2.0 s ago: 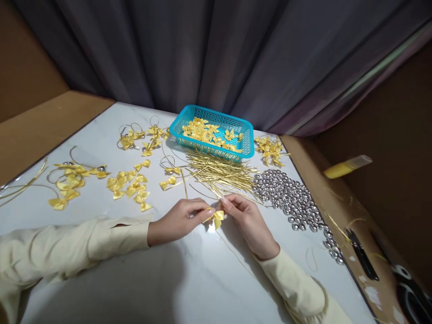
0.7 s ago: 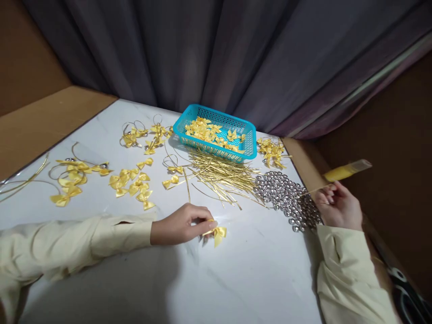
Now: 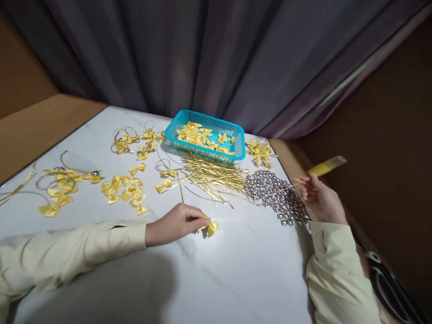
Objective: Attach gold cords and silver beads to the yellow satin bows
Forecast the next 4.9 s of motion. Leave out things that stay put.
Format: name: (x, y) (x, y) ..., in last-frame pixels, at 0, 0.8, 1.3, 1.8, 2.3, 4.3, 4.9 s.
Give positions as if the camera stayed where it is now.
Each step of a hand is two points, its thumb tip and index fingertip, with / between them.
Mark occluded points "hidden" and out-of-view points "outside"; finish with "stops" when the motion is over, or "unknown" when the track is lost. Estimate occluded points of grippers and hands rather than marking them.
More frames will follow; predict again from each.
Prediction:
thin gold thread with needle: (292, 186) (249, 223) hidden hidden hidden (300, 251) (328, 205)
silver bead: hidden hidden hidden (248, 189) (259, 187) hidden (212, 229)
left hand: (211, 221)/(205, 235) (214, 225)/(209, 239) (213, 226)/(209, 241) (213, 226)/(209, 240) (212, 227)/(207, 240) (210, 215)/(212, 227) (210, 217)/(214, 228)
right hand: (310, 174)/(304, 181) (261, 195)/(263, 200) (264, 202)/(262, 205) (250, 195)/(250, 200) (265, 182)/(270, 192) unknown

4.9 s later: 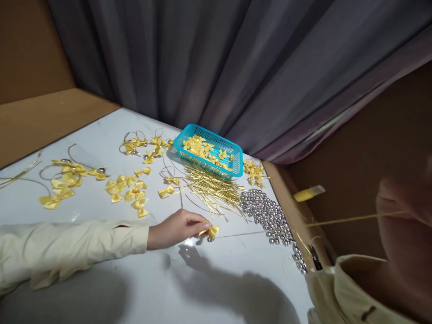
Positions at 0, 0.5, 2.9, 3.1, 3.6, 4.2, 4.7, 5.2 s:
yellow satin bow: (210, 231) (211, 231) (207, 224) (207, 223) (206, 216) (206, 219) (207, 224) (207, 226)
thin gold thread with needle: (311, 225) (276, 156) (288, 162) (301, 183) (318, 213) (294, 174) (287, 174) (287, 186)
silver bead: (210, 238) (204, 235) (204, 227) (206, 224) (204, 218) hidden hidden hidden
left hand: (210, 226)/(211, 237) (210, 227)/(214, 226) (211, 219)/(213, 225) (210, 217)/(212, 224) (208, 211)/(211, 213) (210, 225)/(214, 222) (209, 234)/(213, 232) (210, 233)/(213, 229)

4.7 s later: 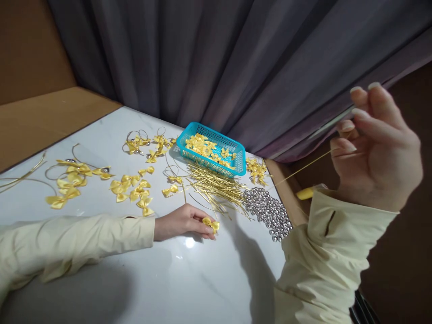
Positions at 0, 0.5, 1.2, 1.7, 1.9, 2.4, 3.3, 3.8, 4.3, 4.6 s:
thin gold thread with needle: (294, 174) (293, 186) (220, 219) (219, 219) (219, 219) (218, 219) (221, 225) (220, 226) (220, 225) hidden
left hand: (214, 233)/(217, 231) (215, 232)/(218, 228) (216, 230)/(219, 225) (216, 234)/(212, 230) (216, 233)/(213, 231) (216, 224)/(212, 229) (215, 221)/(209, 224) (215, 222)/(208, 223) stops
right hand: (346, 126)/(371, 89) (363, 136)/(380, 112) (225, 222)/(220, 218) (219, 222)/(217, 231) (219, 222)/(217, 232) (224, 217)/(218, 223) (227, 226)/(225, 232) (225, 226)/(222, 233) stops

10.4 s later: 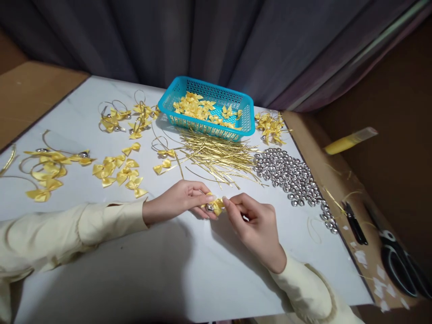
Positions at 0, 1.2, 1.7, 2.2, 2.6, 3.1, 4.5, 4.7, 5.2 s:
silver bead: (210, 207) (209, 209) (208, 211) (206, 211) (207, 211) (206, 212) stops
right hand: (225, 201)/(230, 216) (226, 203)/(226, 217) (223, 205)/(225, 218) (220, 211)/(219, 221) (219, 213)/(219, 225) (218, 213)/(217, 225) (231, 190)/(225, 192) (217, 211)/(206, 209) (217, 208)/(211, 218)

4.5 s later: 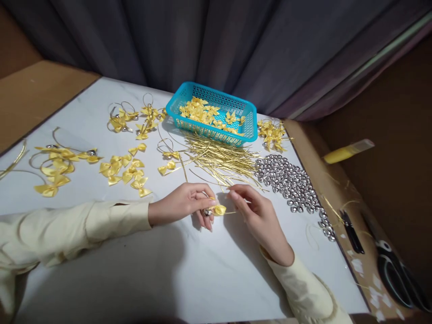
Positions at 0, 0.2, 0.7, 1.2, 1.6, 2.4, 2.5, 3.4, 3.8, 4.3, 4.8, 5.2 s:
yellow satin bow: (217, 210) (217, 210) (219, 214) (218, 214) (217, 206) (213, 199) (214, 200) (216, 203) (219, 213) (218, 216) (219, 223) (220, 221)
thin gold thread with needle: (229, 212) hidden hidden hidden hidden (221, 214) (226, 201) (228, 216) (228, 229) (222, 233) hidden hidden
silver bead: (208, 212) (207, 213) (206, 215) (206, 214) (206, 208) (205, 205) (205, 205) (205, 208) (207, 218) (206, 221) (208, 226) (207, 225)
left hand: (221, 202)/(215, 207) (221, 203)/(215, 209) (221, 206)/(215, 211) (220, 204)/(216, 209) (219, 199)/(214, 203) (215, 193)/(212, 198) (216, 193)/(211, 199) (216, 198)/(212, 204) (221, 206)/(216, 212) (222, 209)/(215, 216) (225, 214)/(218, 220) (228, 213)/(217, 220)
right hand: (233, 194)/(228, 195) (219, 213)/(209, 211) (219, 210)/(213, 220) (225, 213)/(216, 221) (223, 205)/(217, 205) (227, 214)/(230, 235) (231, 209)/(231, 233) (230, 208)/(225, 207) (229, 209)/(220, 205) (221, 212)/(216, 225) (220, 217)/(216, 228) (219, 215)/(220, 226)

